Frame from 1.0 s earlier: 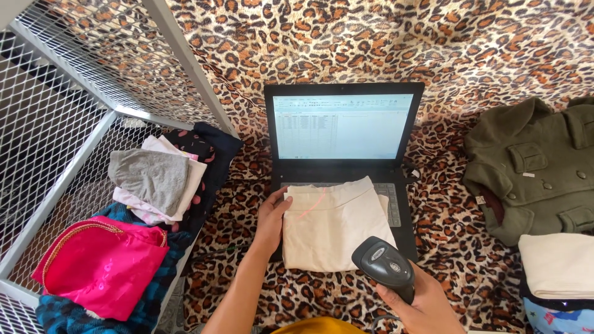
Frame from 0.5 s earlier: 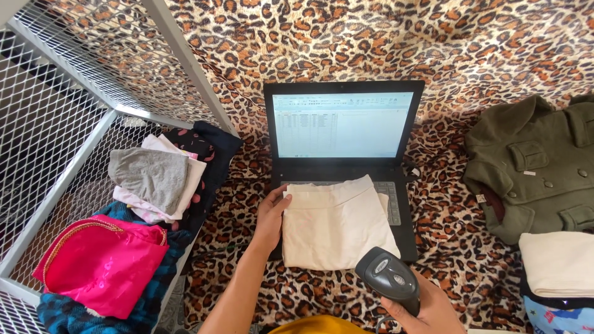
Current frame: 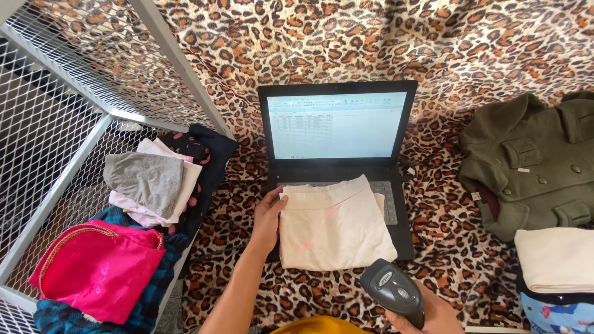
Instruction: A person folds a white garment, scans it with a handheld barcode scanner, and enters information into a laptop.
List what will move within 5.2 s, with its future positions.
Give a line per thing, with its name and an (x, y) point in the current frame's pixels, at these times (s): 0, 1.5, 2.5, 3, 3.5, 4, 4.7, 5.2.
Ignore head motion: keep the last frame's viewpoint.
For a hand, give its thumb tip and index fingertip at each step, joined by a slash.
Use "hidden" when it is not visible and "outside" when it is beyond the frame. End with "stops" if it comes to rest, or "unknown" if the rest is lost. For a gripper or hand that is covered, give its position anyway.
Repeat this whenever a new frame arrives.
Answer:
black handheld barcode scanner: (396, 291) (398, 267) (405, 278) (406, 283) (411, 290) (416, 300) (429, 244) (405, 203)
left hand: (286, 196)/(286, 186) (289, 235)/(269, 221) (290, 236)/(271, 221) (290, 236)/(271, 220) (290, 236)/(272, 220) (289, 235)/(272, 220) (307, 255)/(275, 208) (318, 236)/(299, 197)
right hand: (392, 307)/(396, 275) (388, 282)/(392, 270) (394, 293)/(403, 269) (395, 298)/(402, 282) (400, 308)/(409, 294) (405, 316)/(413, 306) (414, 258)/(418, 266) (393, 205)/(410, 202)

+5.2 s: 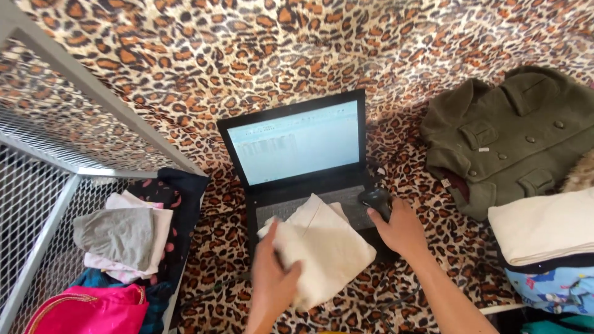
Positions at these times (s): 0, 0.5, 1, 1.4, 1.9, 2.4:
white garment: (322, 250) (330, 239) (322, 262) (330, 269) (328, 258) (292, 253)
black handheld barcode scanner: (380, 206) (385, 218) stops
left hand: (299, 257)/(276, 221) (316, 242)/(291, 208) (305, 268)/(277, 238) (319, 249)/(311, 252) (331, 280)/(318, 251) (274, 281)/(274, 248)
right hand: (369, 209)/(386, 203) (330, 267)/(366, 229) (341, 247)/(351, 221) (337, 237)/(345, 239) (343, 295)/(336, 247) (346, 245)/(306, 232)

